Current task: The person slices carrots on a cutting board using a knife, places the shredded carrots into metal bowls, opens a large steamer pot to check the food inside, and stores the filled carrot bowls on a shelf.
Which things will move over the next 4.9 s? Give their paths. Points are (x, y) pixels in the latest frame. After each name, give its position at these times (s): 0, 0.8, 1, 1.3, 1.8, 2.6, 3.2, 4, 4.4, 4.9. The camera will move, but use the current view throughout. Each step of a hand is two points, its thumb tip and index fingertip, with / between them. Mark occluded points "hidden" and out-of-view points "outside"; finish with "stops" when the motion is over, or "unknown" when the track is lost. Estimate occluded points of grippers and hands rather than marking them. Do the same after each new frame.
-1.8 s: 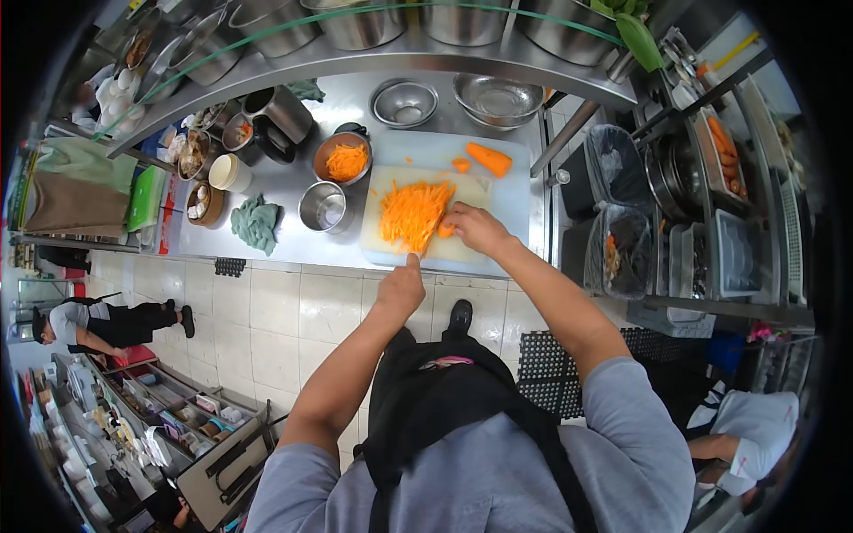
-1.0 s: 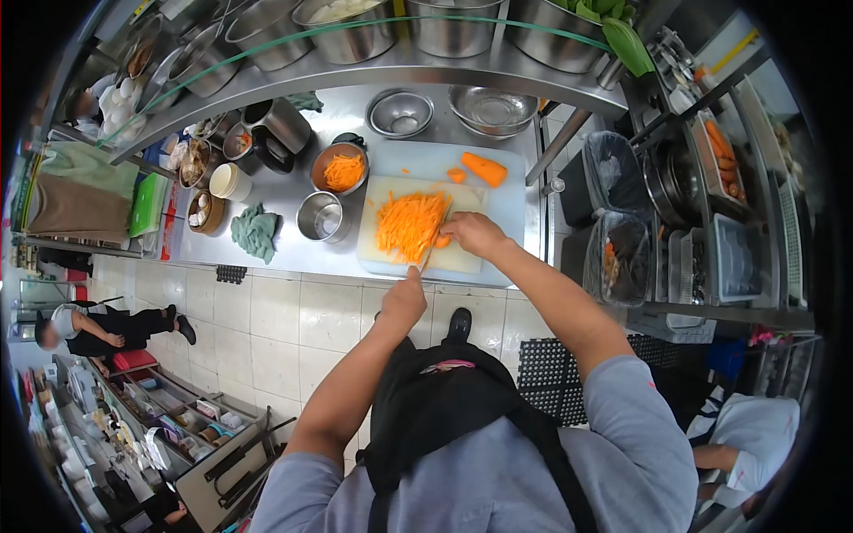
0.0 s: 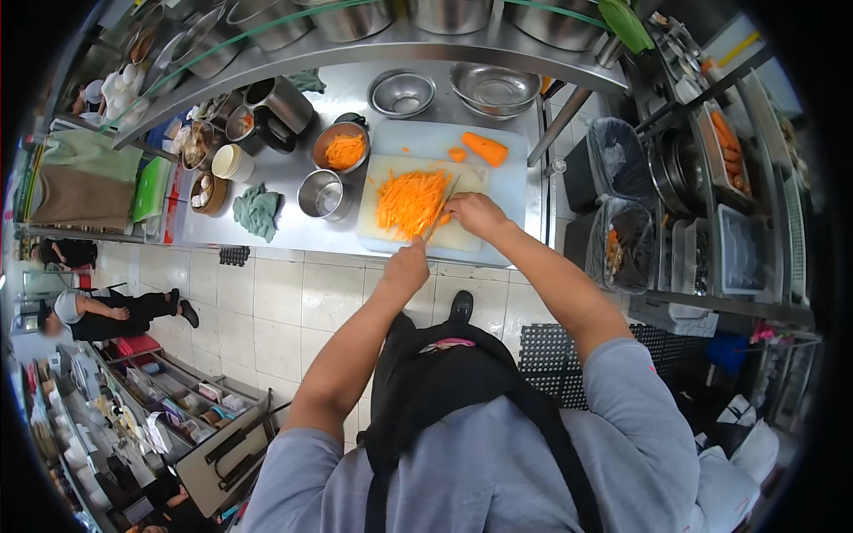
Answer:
knife with yellow handle: (437, 215) (440, 215) (440, 220) (442, 215) (413, 224) (411, 160) (435, 157) hidden hidden hidden
left hand: (416, 261)/(412, 251) (420, 258)/(417, 250) (422, 259)/(417, 252) (421, 259)/(417, 249) (401, 248)/(393, 227) (384, 204)/(383, 186) (415, 189)/(422, 175) (671, 130)/(671, 129) (660, 46)/(658, 45) outside
right hand: (454, 215)/(450, 214) (455, 214)/(454, 214) (454, 213)/(454, 213) (454, 215)/(455, 214) (425, 224)/(417, 211) (455, 214)/(445, 206) (607, 312)/(611, 302) (663, 261)/(660, 261) (653, 234)/(648, 238) (627, 114)/(625, 121)

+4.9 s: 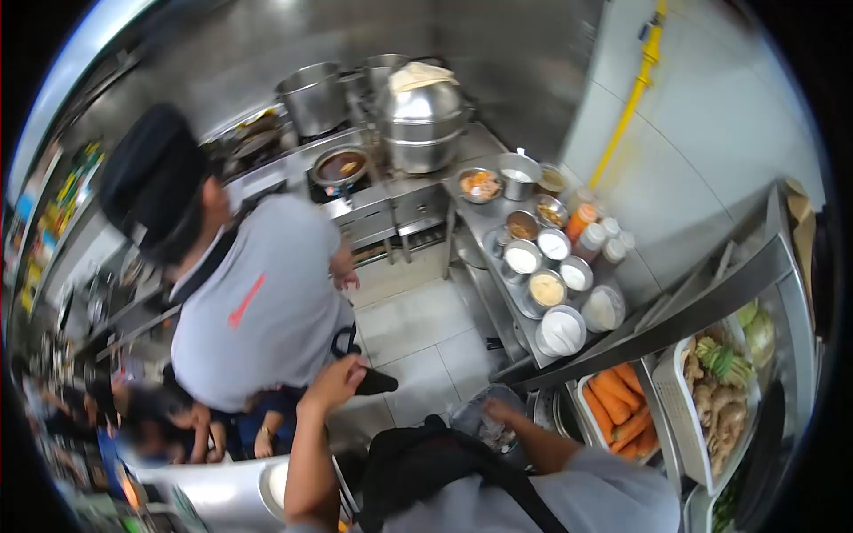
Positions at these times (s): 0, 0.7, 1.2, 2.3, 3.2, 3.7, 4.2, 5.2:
domed steel steamer lid: (420, 101) (420, 101) (420, 101) (420, 83) (420, 80) (409, 101) hidden hidden
cream cloth: (420, 76) (420, 76) (420, 76) (421, 57) (426, 55) (400, 75) hidden hidden
left hand: (363, 372)/(364, 361) (377, 328)/(378, 319) (362, 200)/(356, 195) (379, 272)/(375, 276) (389, 273)/(386, 275) (355, 433)/(357, 440) unknown
right hand: (480, 408)/(481, 414) (482, 185)/(479, 179) (493, 157)/(493, 152) (425, 51)/(428, 50) (428, 51)/(430, 51) (408, 66)/(408, 67) unknown

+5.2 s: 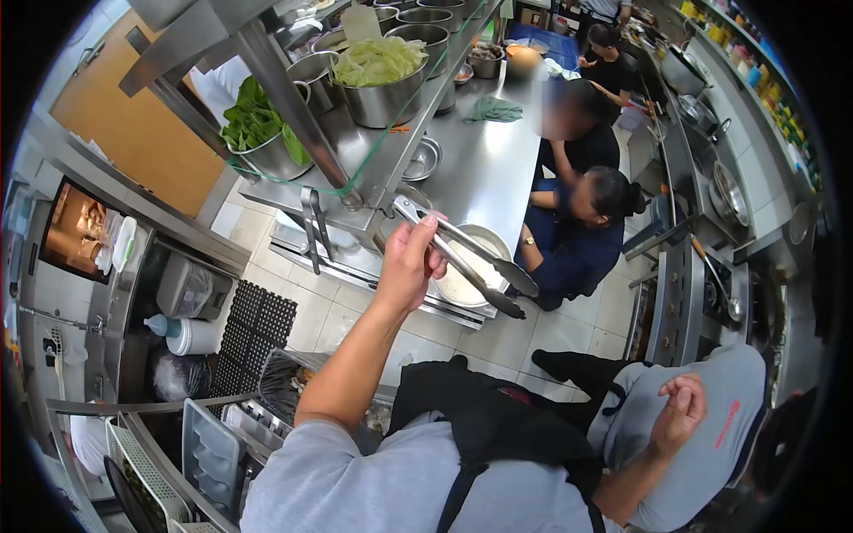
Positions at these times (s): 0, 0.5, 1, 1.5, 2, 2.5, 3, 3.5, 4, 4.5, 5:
metal tongs: (467, 259) (581, 349) (591, 341) (608, 334) (606, 344) (592, 361) (529, 368) (550, 355) (511, 384) (516, 374) (515, 373)
left hand: (432, 219)/(444, 226) (519, 346)/(537, 336) (433, 263)/(427, 260) (426, 262)/(418, 264) (456, 163)/(448, 153) (576, 381)/(601, 355) (522, 385)/(513, 385) (527, 376)/(533, 365) (492, 387)/(505, 374) (496, 379)/(513, 360) (494, 372)/(509, 359)
right hand: (685, 392)/(675, 384) (577, 337)/(563, 332) (573, 340)/(570, 337) (594, 329)/(590, 327) (586, 342)/(583, 340) (567, 364)/(592, 359) (617, 500)/(627, 487) outside outside outside outside

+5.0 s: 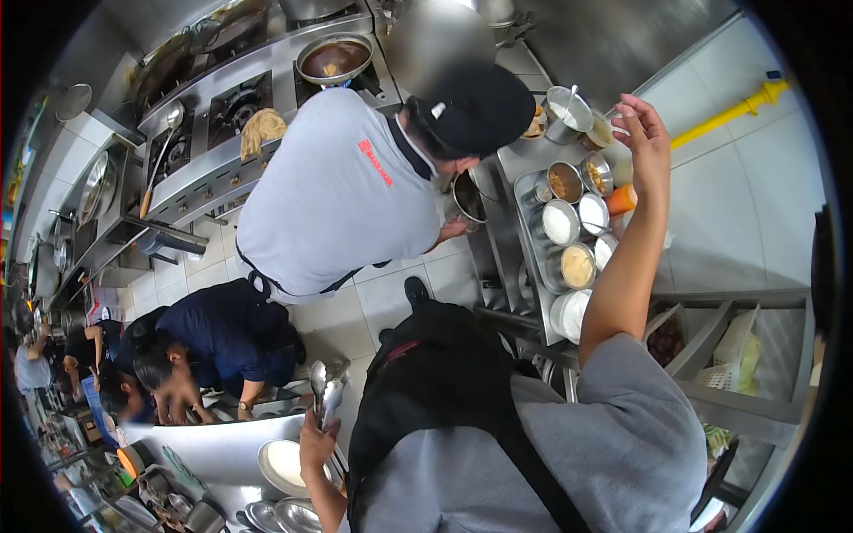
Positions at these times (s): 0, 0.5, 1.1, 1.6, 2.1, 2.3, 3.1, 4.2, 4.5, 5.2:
metal tongs: (325, 397) (317, 404) (330, 369) (364, 127) outside outside hidden outside outside hidden
left hand: (336, 421)/(319, 411) (330, 425)/(312, 416) (353, 361)/(347, 359) unknown
right hand: (625, 108)/(621, 97) (604, 72)/(598, 61) outside unknown

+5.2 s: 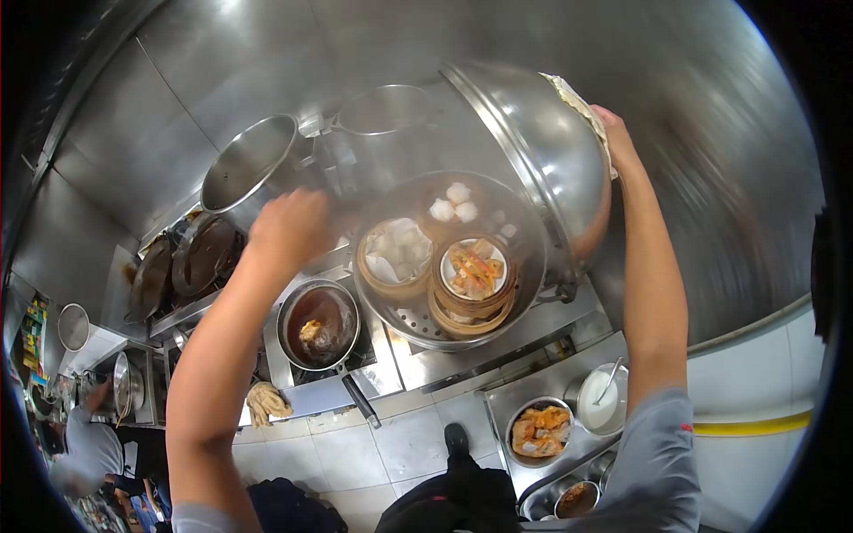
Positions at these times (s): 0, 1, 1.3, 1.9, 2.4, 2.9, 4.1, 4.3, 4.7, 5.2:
domed steel steamer lid: (536, 163) (488, 195) (455, 242) hidden hidden hidden hidden hidden hidden hidden
cream cloth: (581, 113) (530, 130) (453, 183) hidden hidden hidden hidden hidden hidden hidden
metal tongs: hidden (221, 479) outside outside hidden hidden hidden hidden hidden hidden
left hand: (343, 228)/(316, 222) (220, 491)/(209, 501) outside outside unknown
right hand: (586, 108)/(577, 115) (535, 111)/(533, 117) (441, 177)/(456, 160) (348, 262)/(351, 239) outside outside outside outside outside unknown

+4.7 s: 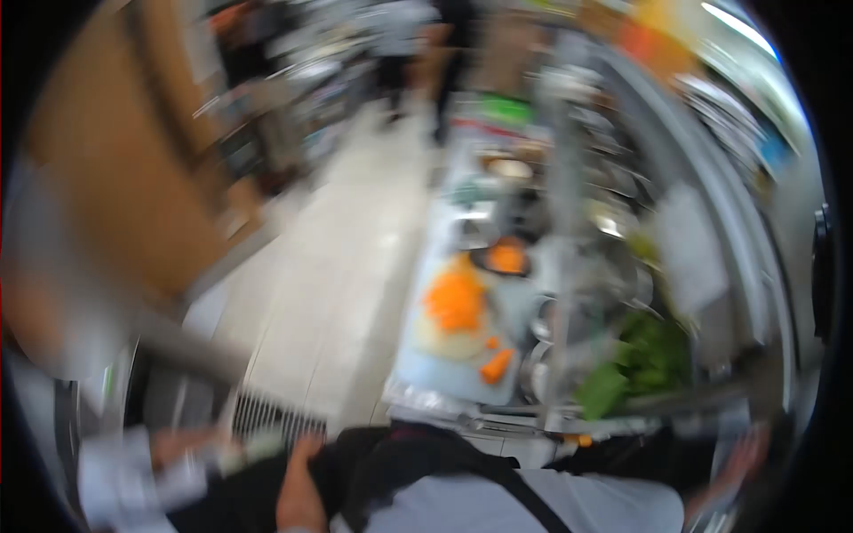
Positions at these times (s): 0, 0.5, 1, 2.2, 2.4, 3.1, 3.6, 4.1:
knife with yellow handle: (493, 309) (493, 309) (493, 309) (498, 299) (502, 296) (456, 180) (410, 164) (408, 162)

